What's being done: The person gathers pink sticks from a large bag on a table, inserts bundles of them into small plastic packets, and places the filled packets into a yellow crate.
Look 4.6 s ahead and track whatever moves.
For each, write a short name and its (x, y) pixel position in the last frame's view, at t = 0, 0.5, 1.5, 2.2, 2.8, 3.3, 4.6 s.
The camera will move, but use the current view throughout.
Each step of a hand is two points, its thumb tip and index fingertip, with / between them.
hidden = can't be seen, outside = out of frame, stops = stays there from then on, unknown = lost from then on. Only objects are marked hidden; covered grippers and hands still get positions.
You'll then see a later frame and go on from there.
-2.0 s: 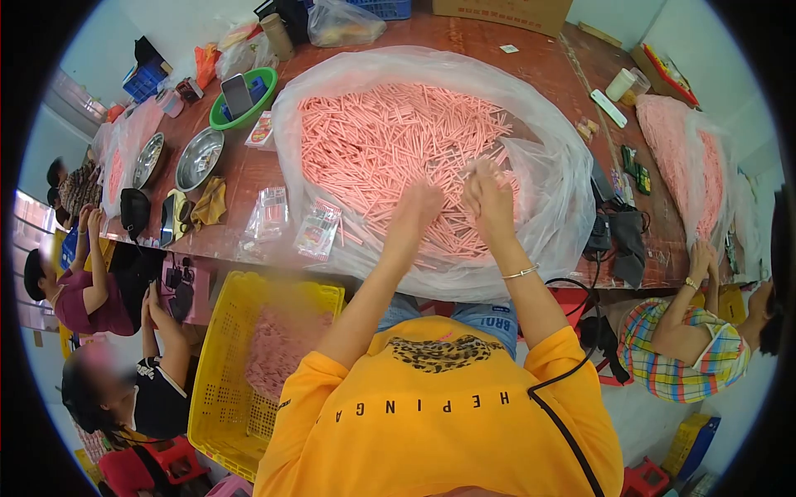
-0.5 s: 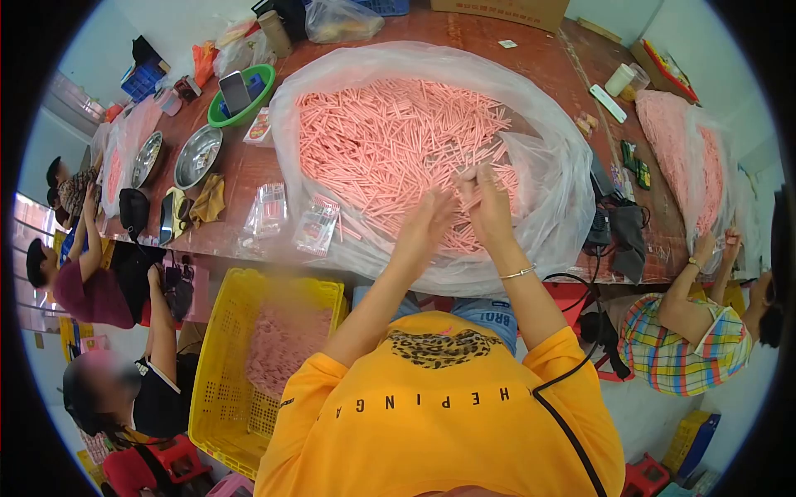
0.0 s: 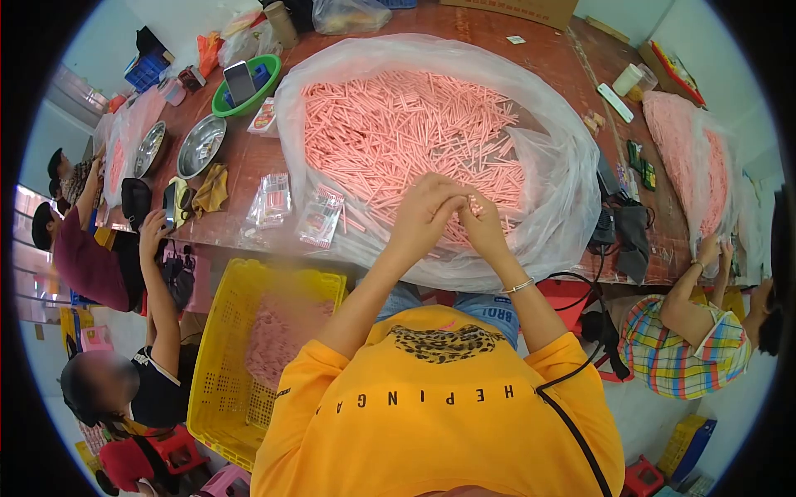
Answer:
bundle of pink sticks: (474, 204) (473, 211) (480, 209) (500, 206) (460, 194) hidden hidden
small printed plastic packet: (322, 216) (322, 216) (321, 217) (446, 211) (447, 211) (433, 211) (274, 197)
left hand: (456, 200)/(460, 190) (464, 221)/(475, 190) (307, 208)/(298, 211) (434, 206)/(434, 212) (433, 205)/(441, 200) (418, 208)/(418, 195) (438, 227)/(437, 203)
right hand: (454, 198)/(450, 198) (450, 205)/(447, 207) (458, 198)/(457, 214) (502, 183)/(487, 198) (468, 188)/(450, 181) (443, 209)/(446, 203) (488, 180)/(491, 170)

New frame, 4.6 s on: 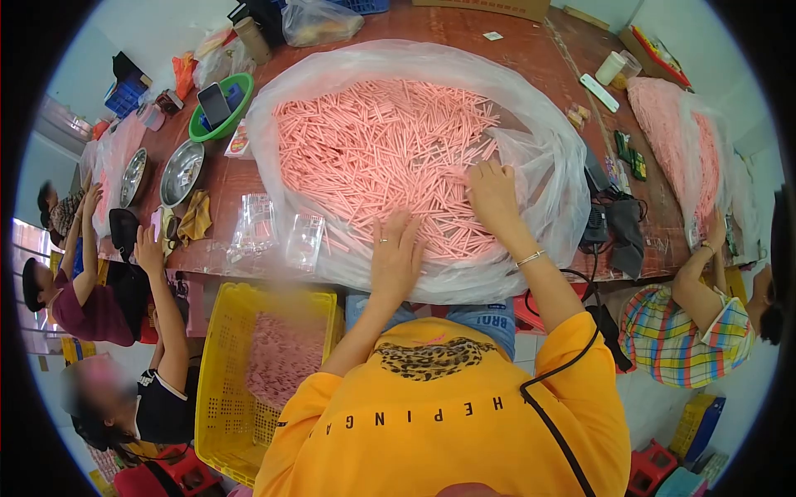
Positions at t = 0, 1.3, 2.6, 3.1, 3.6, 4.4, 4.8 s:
bundle of pink sticks: (480, 178) (433, 203) (451, 208) (458, 209) (453, 204) (466, 220) (461, 221)
left hand: (422, 242)/(419, 218) (412, 206)/(417, 189) (428, 224)/(417, 193) (429, 221)/(409, 183) (427, 215)/(454, 207) (319, 227)/(313, 225) (388, 216)/(377, 214)
right hand: (472, 188)/(473, 177) (432, 193)/(436, 207) (440, 198)/(439, 208) (442, 191)/(438, 209) (437, 196)/(443, 207) (444, 212)/(439, 221) (438, 211)/(436, 227)

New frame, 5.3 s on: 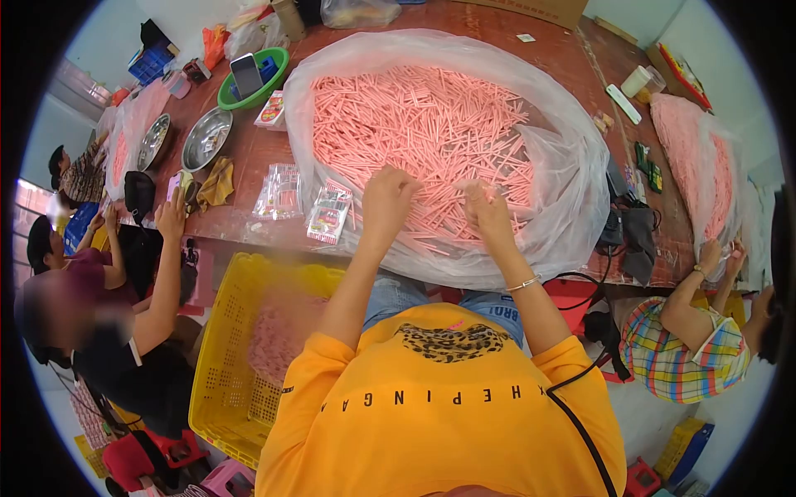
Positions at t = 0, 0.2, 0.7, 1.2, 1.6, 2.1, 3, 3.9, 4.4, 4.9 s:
bundle of pink sticks: (488, 195) (474, 197) (478, 211) (489, 203) (494, 214) (512, 204) (462, 212) hidden hidden hidden
small printed plastic packet: (328, 212) (328, 212) (333, 213) (340, 210) (452, 222) (447, 221) (462, 208) (283, 187) stops
left hand: (418, 185)/(413, 184) (448, 204)/(445, 200) (329, 213)/(312, 212) (341, 198)/(341, 193) (448, 206)/(446, 208) (442, 210)/(444, 212) (441, 200)/(446, 185) (320, 201)/(301, 184) (354, 210)/(345, 194) (340, 214)/(329, 201)
right hand: (465, 184)/(458, 195) (459, 190)/(453, 198) (460, 204)/(452, 209) (466, 199)/(458, 195) (466, 217)/(473, 220) (525, 174)/(505, 191) (473, 206)/(481, 200) (453, 217)/(458, 214) (391, 212)/(394, 202) (355, 189)/(354, 182)

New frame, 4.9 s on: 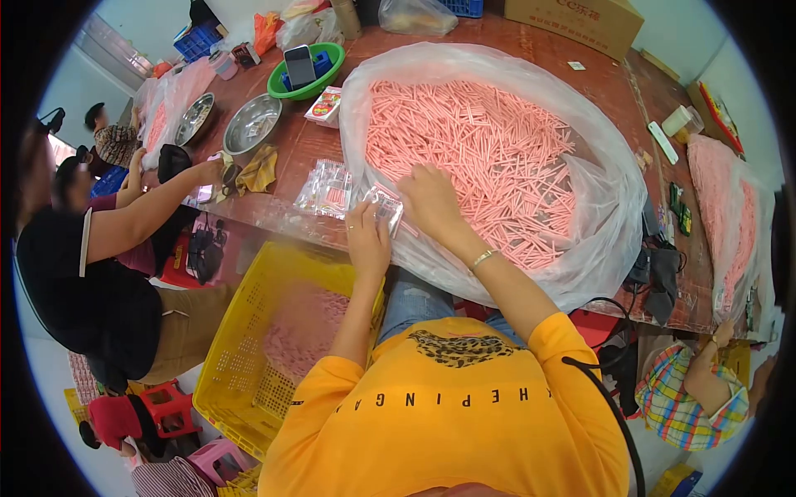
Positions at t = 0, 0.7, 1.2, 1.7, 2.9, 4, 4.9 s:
bundle of pink sticks: hidden (477, 170) (473, 176) (520, 197) (533, 215) (525, 245) (537, 238)
left hand: (385, 219)/(376, 205) (391, 219)/(387, 205) (449, 229)/(450, 213) (459, 221)/(461, 208) (496, 221)/(501, 209) (528, 239)/(533, 237) (523, 249)/(521, 208)
right hand: (405, 197)/(404, 190) (460, 169)/(481, 158) (460, 179)/(477, 168) (520, 171)/(516, 182) (551, 199)/(536, 215) (504, 242)/(504, 223) (519, 231)/(517, 227)

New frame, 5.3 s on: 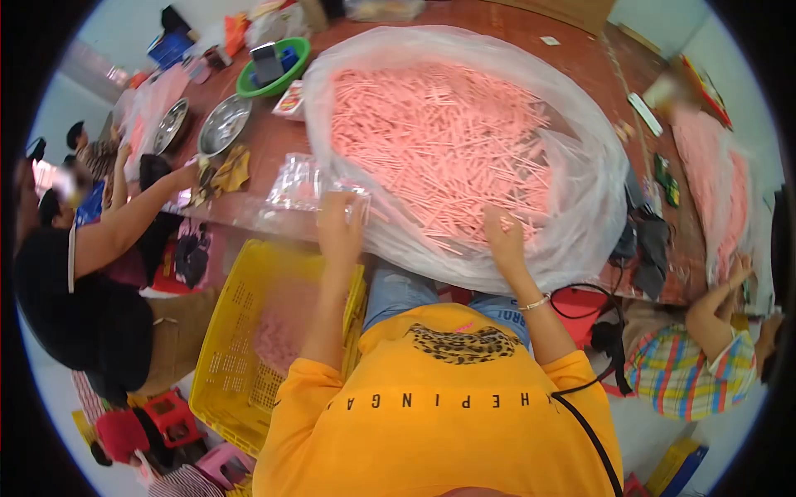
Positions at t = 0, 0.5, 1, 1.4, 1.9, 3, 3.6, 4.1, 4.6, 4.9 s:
bundle of pink sticks: (506, 224) (507, 222) (515, 214) (522, 218) (548, 208) (471, 216) hidden hidden hidden hidden
small printed plastic packet: (352, 203) (344, 207) (469, 225) (474, 224) (476, 224) (474, 210) (352, 191) (300, 182) hidden hidden
stack of filled plastic packets: (294, 183) (294, 183) (294, 183) (294, 183) (294, 183) (294, 183) (294, 183) (299, 183) (300, 178) (314, 180)
left hand: (366, 206)/(357, 200) (331, 193)/(321, 194) (465, 211)/(458, 207) (472, 216)/(467, 215) (463, 216)/(469, 216) (459, 203)/(465, 197) (346, 193)/(350, 199) (305, 192)/(269, 175) (301, 185)/(279, 175) (323, 197)/(312, 176)
right hand: (487, 209)/(483, 221) (483, 210)/(486, 225) (484, 215)/(488, 211) (492, 214)/(502, 224) (563, 177)/(536, 185) (485, 212)/(491, 203) (472, 207)/(474, 209) (474, 217)/(477, 224) (469, 222)/(473, 228) (444, 232)/(452, 219)

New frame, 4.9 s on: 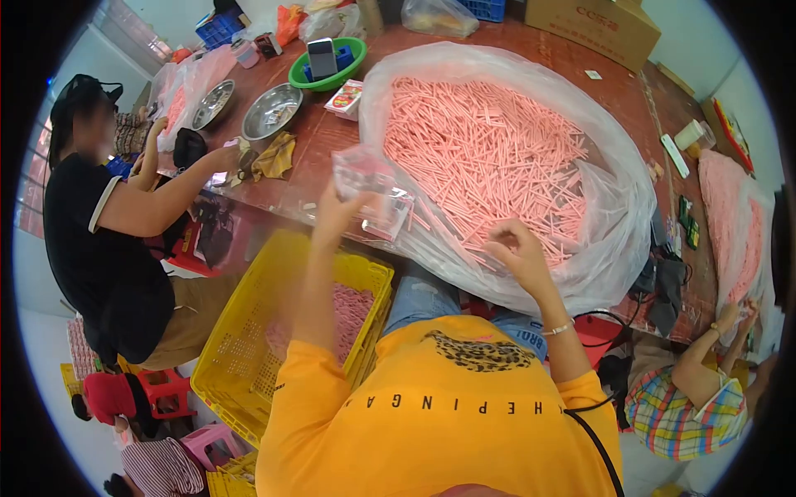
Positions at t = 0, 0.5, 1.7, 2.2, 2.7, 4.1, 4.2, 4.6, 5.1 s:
stack of filled plastic packets: (364, 179) (466, 226) (465, 231) (477, 229) (491, 233) (278, 351) (279, 354) (284, 350) (280, 332)
left hand: (372, 196)/(362, 174) (463, 235)/(449, 195) (462, 246)/(466, 210) (466, 241)/(489, 208) (472, 236)/(493, 221) (278, 358)/(273, 349) (277, 358)/(274, 354) (279, 347)/(280, 345) (271, 321)/(272, 320)
right hand: (486, 246)/(495, 235) (457, 247)/(469, 208) (463, 246)/(464, 216) (470, 236)/(469, 213) (471, 237)/(485, 209) (486, 234)/(486, 228) (486, 234)/(486, 227) (487, 234)/(487, 227) (488, 238)/(488, 234)

